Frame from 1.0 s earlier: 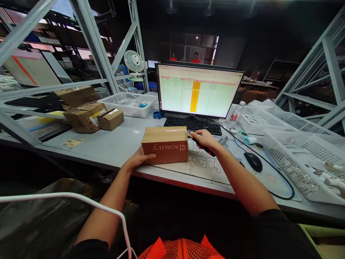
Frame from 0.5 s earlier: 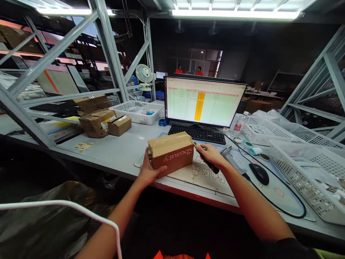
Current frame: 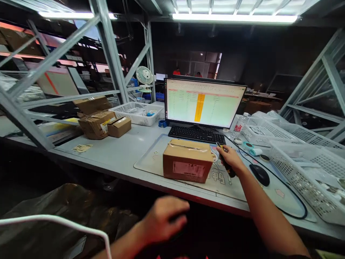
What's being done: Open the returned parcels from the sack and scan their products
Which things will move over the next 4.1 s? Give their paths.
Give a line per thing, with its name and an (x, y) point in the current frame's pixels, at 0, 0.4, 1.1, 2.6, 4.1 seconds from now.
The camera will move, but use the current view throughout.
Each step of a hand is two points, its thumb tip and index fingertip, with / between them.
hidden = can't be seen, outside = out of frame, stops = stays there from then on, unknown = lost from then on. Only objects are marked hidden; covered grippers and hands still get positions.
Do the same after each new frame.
brown cardboard box with beauty logo: (188, 161) (181, 165) (179, 160) (185, 161) (187, 159)
yellow and black utility knife: (226, 161) (228, 158) (219, 156) (218, 144) (224, 174)
left hand: (178, 221)/(185, 203) (181, 183)/(157, 155) (170, 170)/(170, 159) (171, 171)/(170, 158) (180, 161)/(178, 155)
right hand: (213, 147)/(216, 151) (215, 148)/(217, 152) (207, 149)/(211, 154) (210, 148)/(210, 144) (190, 140)/(194, 144)

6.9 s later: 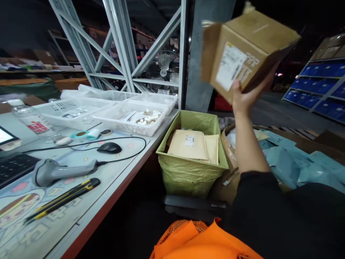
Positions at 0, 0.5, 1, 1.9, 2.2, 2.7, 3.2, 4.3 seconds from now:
grey barcode scanner: (59, 172) (59, 172) (60, 172) outside outside outside hidden (11, 207)
right hand: (233, 89)/(248, 78) (171, 126)/(171, 126) (68, 170)/(67, 162) outside/(34, 178) outside/(19, 190) outside outside outside

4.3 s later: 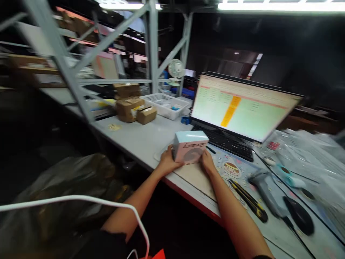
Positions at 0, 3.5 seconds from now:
right hand: (203, 147)/(197, 148) (259, 171)/(257, 165)

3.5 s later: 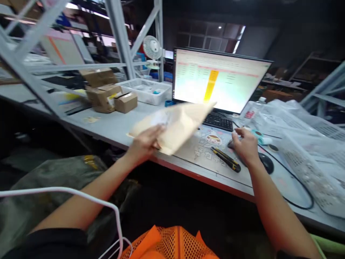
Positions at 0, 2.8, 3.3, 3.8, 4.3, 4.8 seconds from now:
yellow and black utility knife: (226, 160) (226, 160) (226, 160) (234, 153) (235, 179) (283, 243)
tan padded mailer with beauty logo: hidden (121, 108) (126, 106) (164, 111) (192, 193) (218, 226)

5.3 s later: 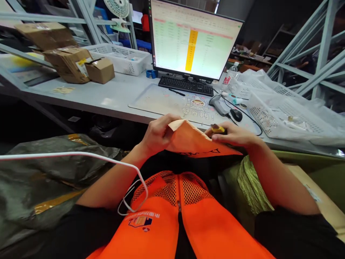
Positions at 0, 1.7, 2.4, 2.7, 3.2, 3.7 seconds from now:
yellow and black utility knife: (218, 130) (224, 115) (211, 118) (206, 120) stops
tan padded mailer with beauty logo: (195, 140) (181, 143) (166, 143) (161, 150) (171, 151) (163, 158)
left hand: (176, 127)/(184, 122) (182, 116)/(184, 112) (147, 120)/(151, 120) (145, 135)/(148, 135) (168, 137)/(170, 153) (178, 139)/(171, 159)
right hand: (214, 135)/(208, 135) (200, 116)/(192, 106) (205, 116)/(206, 108) (208, 111)/(207, 115) (170, 149)/(173, 156) (167, 150)/(171, 162)

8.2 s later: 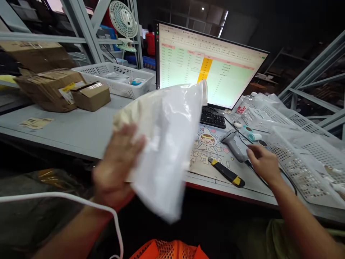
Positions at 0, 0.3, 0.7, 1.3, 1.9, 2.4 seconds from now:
grey barcode scanner: (234, 145) (232, 142) (232, 141) (243, 158) (227, 138) (227, 131)
cream and white plastic product bag: (162, 140) (179, 152) (178, 153) (177, 152) (171, 149) (172, 148)
left hand: (142, 165)/(149, 140) (191, 186)/(191, 160) (202, 161)/(192, 146) (186, 171)/(187, 155) (178, 175)/(181, 155) (166, 162)/(177, 148)
right hand: (248, 150)/(247, 147) (234, 148)/(236, 144) (229, 148)/(234, 144) (247, 175)/(246, 170) (227, 146)/(226, 141) (222, 130)/(225, 123)

